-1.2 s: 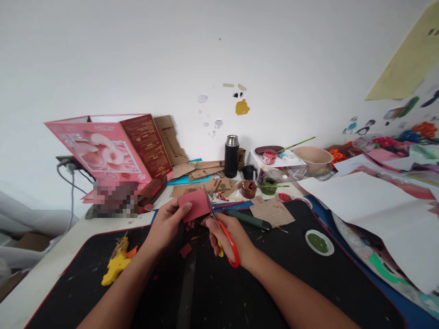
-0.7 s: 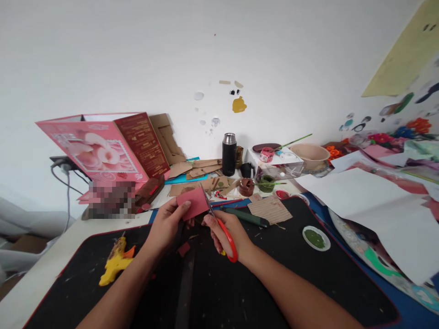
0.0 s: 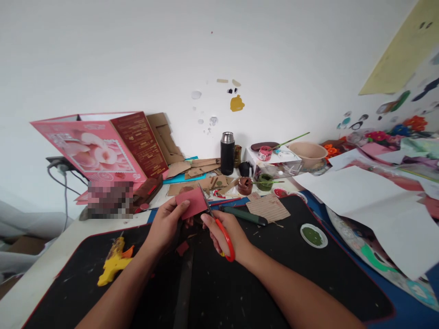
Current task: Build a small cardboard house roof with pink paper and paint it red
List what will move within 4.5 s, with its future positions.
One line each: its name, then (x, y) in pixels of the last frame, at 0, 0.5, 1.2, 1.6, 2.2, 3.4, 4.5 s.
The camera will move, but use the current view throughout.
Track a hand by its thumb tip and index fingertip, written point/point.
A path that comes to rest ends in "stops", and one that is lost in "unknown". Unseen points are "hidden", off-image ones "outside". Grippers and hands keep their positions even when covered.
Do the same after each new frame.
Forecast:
red and yellow handled scissors: (217, 224) (215, 226) (223, 213) (221, 212) (222, 212) (200, 262) (216, 275)
small pink paper square: (192, 202) (192, 204) (192, 202) (199, 207) (200, 209) (157, 182) (192, 196)
left hand: (192, 201)/(191, 208) (192, 201)/(191, 208) (192, 200)/(191, 210) (190, 198)/(191, 209) (191, 198)/(188, 212) (151, 185)/(150, 191) (185, 198)/(184, 204)
right hand: (202, 214)/(205, 228) (198, 217)/(206, 230) (211, 202)/(211, 215) (206, 207)/(214, 219) (208, 207)/(215, 217) (184, 280)/(193, 257) (205, 200)/(206, 204)

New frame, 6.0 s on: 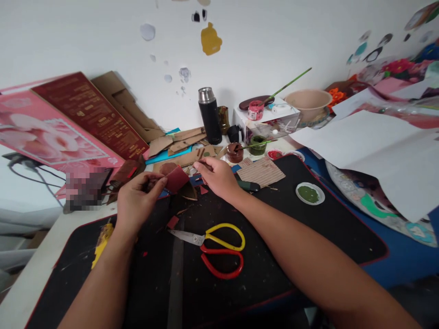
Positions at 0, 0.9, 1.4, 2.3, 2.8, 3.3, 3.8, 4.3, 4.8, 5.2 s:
small pink paper square: (177, 179) (174, 182) (173, 181) (164, 177) (171, 178) (174, 182) (173, 182) (174, 180) (168, 179) (154, 172)
left hand: (167, 178)/(165, 181) (164, 182)/(164, 183) (163, 183)/(165, 183) (159, 184)/(161, 187) (162, 184)/(164, 186) (164, 183)/(162, 182) (165, 181)/(164, 184) (165, 182)/(165, 186) (158, 180)/(159, 184) (139, 174)/(143, 180)
right hand: (194, 162)/(196, 171) (187, 177)/(191, 181) (191, 189)/(196, 188) (194, 191)/(197, 193) (193, 192)/(198, 194) (189, 189)/(196, 190) (190, 182)/(192, 185) (184, 180)/(187, 186) (203, 254)/(202, 227) (225, 263)/(216, 248)

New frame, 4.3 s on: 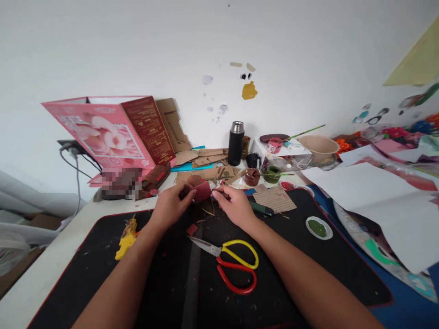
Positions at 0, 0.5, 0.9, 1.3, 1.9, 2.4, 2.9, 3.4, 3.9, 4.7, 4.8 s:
red and yellow handled scissors: (224, 257) (224, 257) (224, 256) (239, 262) (212, 209) (205, 211) (219, 204) (221, 212) stops
small pink paper square: (202, 191) (199, 189) (192, 181) (189, 179) (179, 176) (177, 176) (177, 172) (184, 179) (186, 182) stops
left hand: (196, 191)/(192, 194) (193, 189)/(190, 192) (181, 181)/(180, 186) (178, 179)/(176, 185) (174, 176)/(177, 172) (170, 173)/(172, 177) (165, 173)/(164, 181) (171, 178)/(170, 186) (175, 179)/(171, 189) stops
right hand: (212, 192)/(212, 198) (221, 263)/(220, 239) (239, 277)/(230, 261) (239, 284)/(236, 266) (204, 218)/(209, 211) (201, 201)/(191, 207) (221, 203)/(200, 200) (204, 208)/(201, 208) (204, 207)/(202, 207) (204, 209)/(202, 208) (203, 210)/(202, 208)

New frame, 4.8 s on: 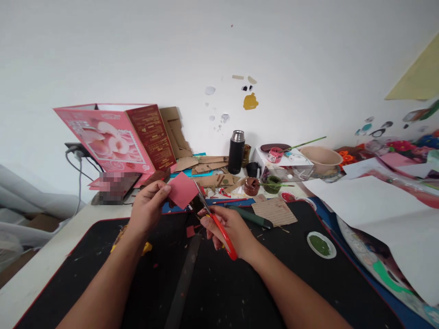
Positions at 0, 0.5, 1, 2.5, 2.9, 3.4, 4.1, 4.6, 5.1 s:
red and yellow handled scissors: (215, 221) (214, 222) (214, 222) (213, 229) (212, 227) (210, 229) (212, 232) (216, 227) (217, 228)
small pink paper square: (182, 190) (182, 191) (182, 190) (182, 192) (182, 193) (178, 194) (181, 197) (188, 201) (192, 201)
left hand: (172, 186)/(168, 195) (172, 186)/(168, 195) (173, 186)/(168, 195) (175, 186)/(169, 194) (174, 186)/(168, 195) (170, 187)/(163, 195) (173, 189)/(165, 198) (180, 193)/(172, 204) (186, 193)/(177, 203)
right hand: (197, 220)/(197, 217) (196, 221)/(197, 219) (197, 219)/(200, 222) (204, 223)/(205, 231) (195, 226)/(200, 228) (188, 238)/(195, 228) (188, 235)/(195, 231) (196, 220)/(202, 230) (200, 216)/(207, 232)

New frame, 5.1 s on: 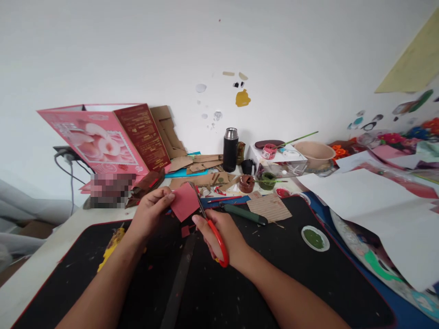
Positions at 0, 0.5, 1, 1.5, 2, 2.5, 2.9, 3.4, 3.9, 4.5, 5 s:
red and yellow handled scissors: (210, 227) (214, 218) (216, 215) (198, 236) (188, 254) (194, 247) (194, 248) (195, 246) (194, 244) stops
small pink paper square: (185, 201) (183, 194) (195, 204) (161, 182) (164, 188) (166, 195) (174, 204) (176, 202) stops
left hand: (177, 193)/(169, 204) (176, 189)/(173, 198) (189, 199)/(184, 208) (150, 178)/(148, 188) (153, 183)/(149, 192) (155, 187)/(150, 197) (166, 194)/(160, 203) (167, 193)/(161, 201) stops
right hand: (192, 215)/(200, 232) (197, 210)/(202, 218) (199, 207)/(207, 218) (184, 239)/(180, 236) (170, 285)/(170, 254) (170, 256)/(176, 252) (170, 252)/(177, 252) (172, 249)/(179, 251) (172, 246)/(179, 249) (172, 247)/(182, 249) (174, 248)/(185, 249)

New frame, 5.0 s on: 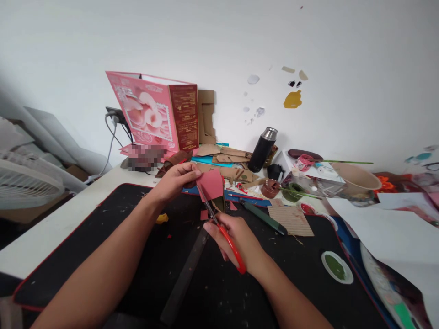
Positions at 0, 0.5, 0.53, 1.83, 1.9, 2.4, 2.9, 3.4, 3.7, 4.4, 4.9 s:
red and yellow handled scissors: (220, 228) (220, 229) (220, 229) (218, 230) (218, 229) (219, 230) (218, 230) (222, 229) (226, 227) (247, 209) (246, 209)
small pink paper square: (211, 185) (210, 185) (211, 185) (210, 186) (210, 185) (210, 185) (209, 186) (208, 175) (200, 166) (218, 185) (217, 187)
left hand: (203, 172)/(195, 178) (204, 173)/(197, 178) (205, 173)/(197, 178) (205, 175)/(195, 179) (204, 175)/(195, 179) (205, 173)/(195, 179) (205, 175)/(196, 180) (200, 168)/(192, 174) (194, 161)/(185, 168) (212, 181)/(206, 185) (211, 181)/(207, 185)
right hand: (200, 227)/(207, 231) (202, 224)/(206, 231) (202, 223)/(206, 231) (199, 233)/(207, 235) (198, 235)/(207, 235) (199, 229)/(208, 233) (206, 224)/(213, 236) (207, 223)/(210, 232) (208, 222)/(212, 228) (237, 195)/(232, 204) (236, 195)/(231, 205)

